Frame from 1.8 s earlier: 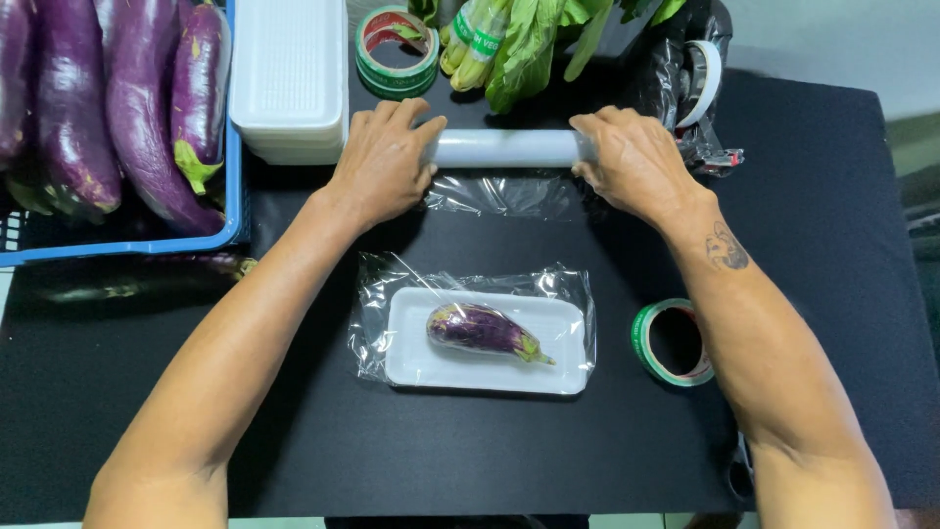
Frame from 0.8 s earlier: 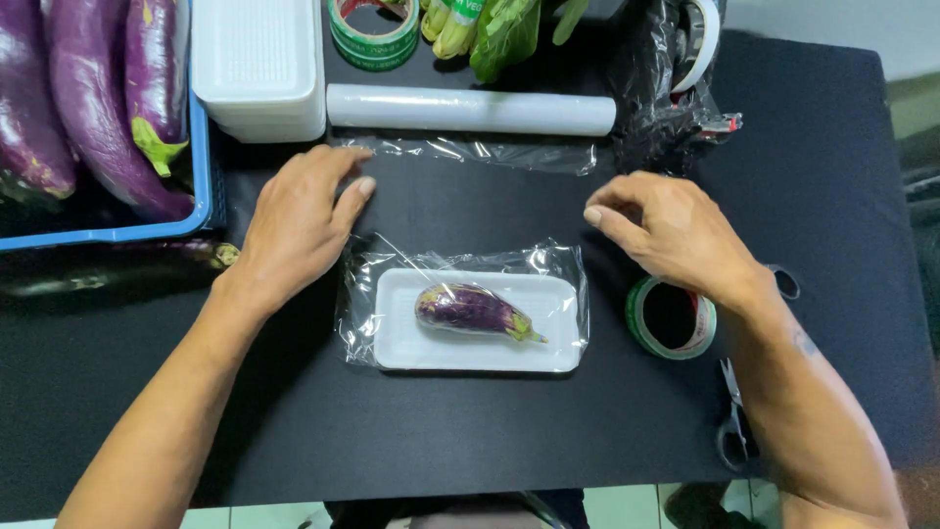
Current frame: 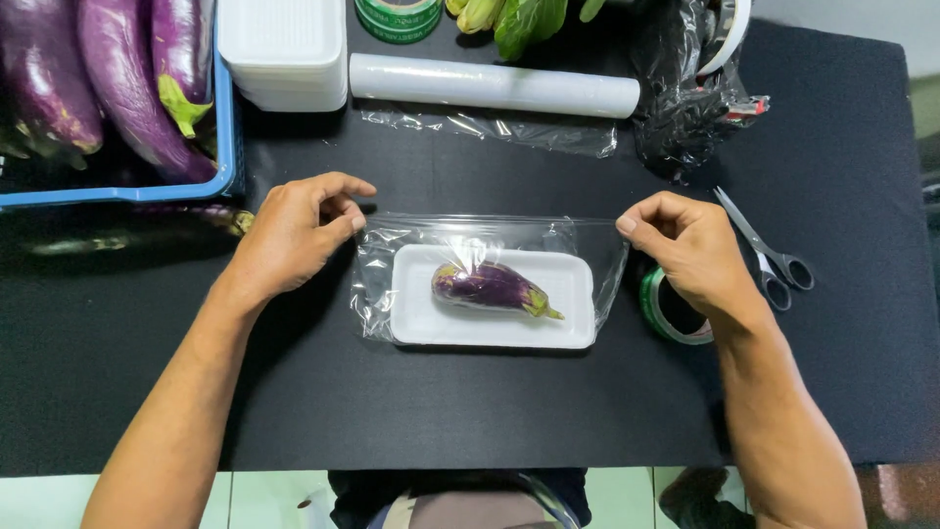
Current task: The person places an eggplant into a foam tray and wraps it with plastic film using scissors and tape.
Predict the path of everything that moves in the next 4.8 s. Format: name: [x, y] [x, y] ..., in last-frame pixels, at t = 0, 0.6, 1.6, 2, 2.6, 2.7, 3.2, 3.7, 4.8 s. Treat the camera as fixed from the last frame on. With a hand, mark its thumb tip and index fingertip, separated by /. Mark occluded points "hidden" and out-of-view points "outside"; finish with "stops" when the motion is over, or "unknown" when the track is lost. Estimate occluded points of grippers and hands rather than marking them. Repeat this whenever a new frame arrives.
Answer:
clear plastic film sheet: [488, 264] [487, 372] [476, 366] [478, 363] [485, 362] stops
left hand: [358, 224]/[375, 196] [329, 451]/[357, 440] [353, 435]/[362, 425] [387, 284]/[367, 291] [397, 273]/[382, 292] [395, 266]/[384, 286] [495, 210]/[495, 208] [572, 200]/[585, 200] [586, 218]/[585, 235]
right hand: [617, 221]/[618, 225] [666, 437]/[662, 433] [629, 409]/[626, 386] [582, 242]/[581, 245] [597, 217]/[595, 222] [594, 214]/[592, 218] [627, 377]/[626, 373] [616, 409]/[625, 428] [622, 420]/[623, 432]

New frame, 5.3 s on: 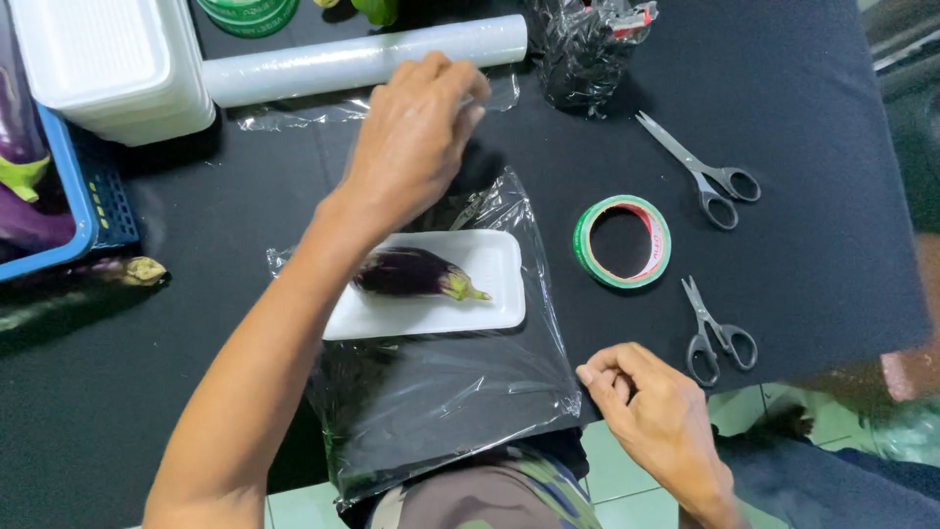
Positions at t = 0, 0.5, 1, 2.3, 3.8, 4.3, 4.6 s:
clear plastic film sheet: [438, 350] [436, 341] [435, 339] [421, 308] [413, 305] stops
white foam tray with eggplant: [417, 285] [417, 285] [417, 285] [417, 285] [401, 235] stops
left hand: [472, 112]/[475, 99] [273, 245]/[259, 260] [265, 244]/[266, 247] [246, 188]/[244, 196] [307, 258]/[299, 278] stops
right hand: [588, 375]/[592, 378] [521, 172]/[519, 165] [527, 167]/[527, 167] [528, 130]/[531, 137] [509, 197]/[516, 204] stops

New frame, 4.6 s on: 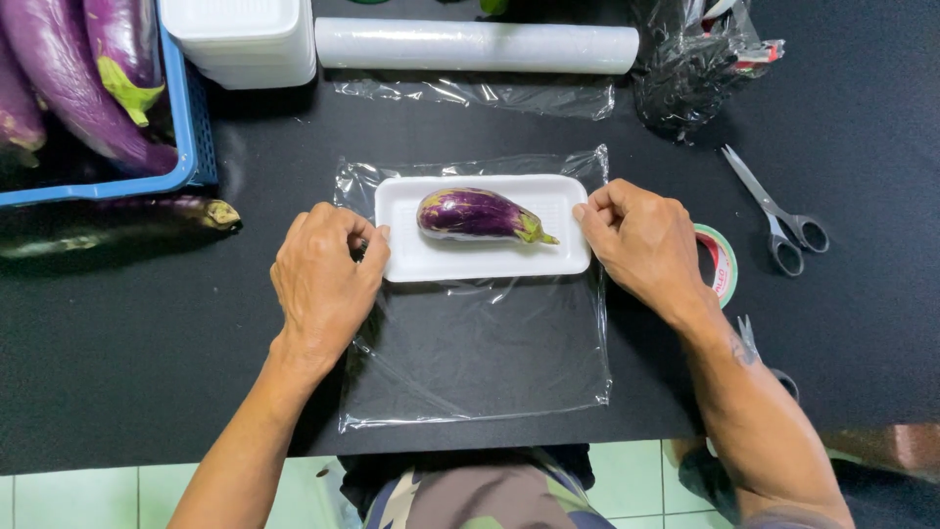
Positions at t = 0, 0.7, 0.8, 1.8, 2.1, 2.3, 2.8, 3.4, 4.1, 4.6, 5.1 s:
left hand: [378, 231]/[367, 250] [346, 165]/[339, 144] [345, 165]/[339, 144] [396, 177]/[398, 170] [387, 182]/[394, 174] [388, 175]/[388, 182] [389, 192]/[381, 207] [371, 241]/[382, 229] [358, 417]/[363, 416] [422, 402]/[429, 390] [553, 382]/[570, 350]
right hand: [588, 210]/[592, 222] [535, 162]/[535, 156] [536, 162]/[537, 157] [543, 178]/[539, 166] [557, 178]/[552, 166] [567, 182]/[563, 179] [571, 185]/[566, 194] [605, 241]/[596, 235] [622, 411]/[610, 401] [608, 413]/[611, 400] [611, 400]/[612, 405]

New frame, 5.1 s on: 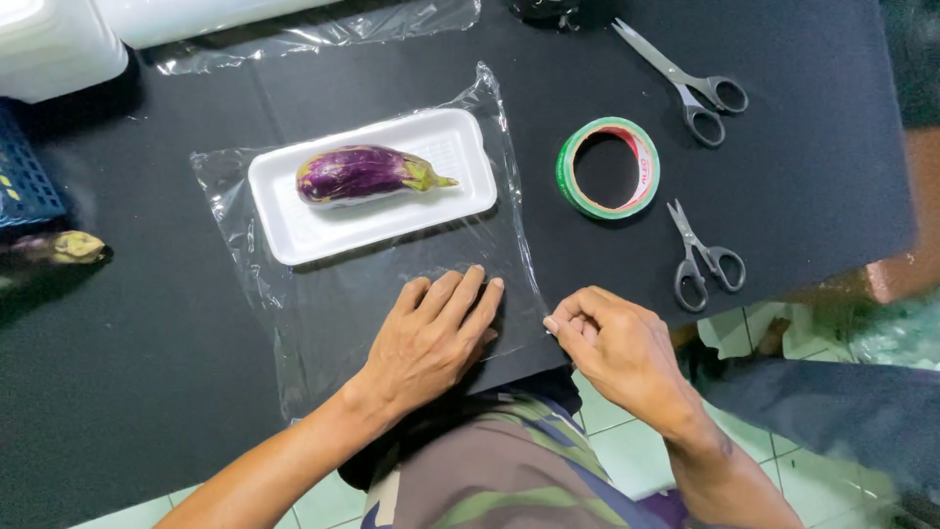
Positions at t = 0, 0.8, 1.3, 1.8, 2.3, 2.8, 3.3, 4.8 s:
left hand: [491, 322]/[496, 285] [489, 325]/[518, 289] [462, 120]/[483, 114] [486, 76]/[476, 88] [483, 73]/[475, 85] [498, 73]/[479, 64] [486, 249]/[512, 225] [489, 268]/[509, 234]
right hand: [558, 323]/[561, 328] [556, 320]/[564, 303] [551, 324]/[550, 313] [555, 324]/[562, 343] [570, 322]/[572, 344] [558, 330]/[560, 345] [570, 326]/[563, 339] [522, 211]/[522, 217]

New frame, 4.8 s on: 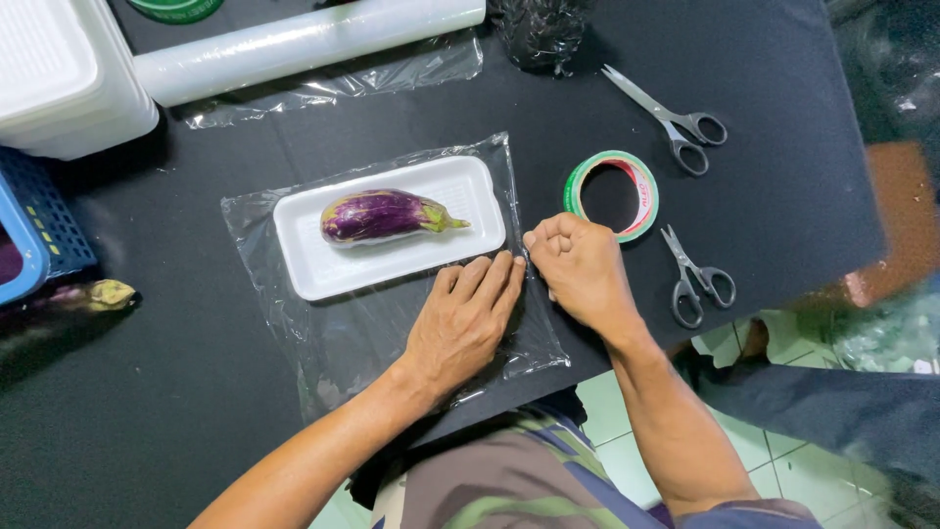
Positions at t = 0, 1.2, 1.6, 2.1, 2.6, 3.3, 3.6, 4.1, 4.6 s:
clear plastic film sheet: [397, 287] [396, 284] [399, 283] [398, 285] [402, 297] [405, 300] [408, 297] [390, 202] [391, 204]
left hand: [504, 296]/[521, 264] [500, 298]/[519, 263] [503, 298]/[526, 266] [508, 302]/[537, 271] [434, 405]/[427, 370] [325, 436]/[337, 436] [289, 418]/[298, 416] [225, 169]/[231, 175] [234, 174]/[222, 149]
right hand: [531, 242]/[531, 247] [529, 237]/[526, 223] [533, 231]/[531, 216] [535, 250]/[535, 248] [547, 391]/[540, 343] [570, 364]/[562, 357] [606, 339]/[594, 322] [523, 114]/[529, 123] [492, 127]/[498, 124]

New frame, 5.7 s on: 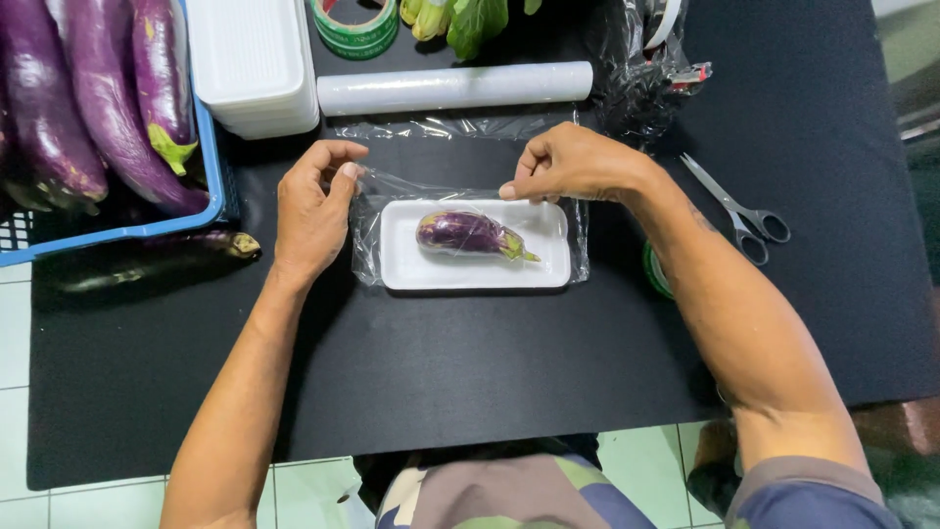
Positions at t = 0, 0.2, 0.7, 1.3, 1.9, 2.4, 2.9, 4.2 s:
clear plastic film sheet: [470, 228] [472, 225] [475, 225] [475, 228] [475, 218] [476, 301] [473, 309] [477, 315]
left hand: [348, 166]/[364, 153] [338, 165]/[357, 154] [476, 175]/[458, 174] [449, 171]/[443, 182] [425, 137]/[411, 157] [450, 402]/[414, 410] [426, 196]/[427, 186] [431, 204]/[425, 214]
right hand: [509, 201]/[520, 194] [526, 193]/[534, 197] [516, 206]/[522, 207] [513, 197]/[511, 199] [539, 182]/[534, 184] [542, 399]/[554, 392] [536, 192]/[529, 180] [528, 209]/[531, 216]

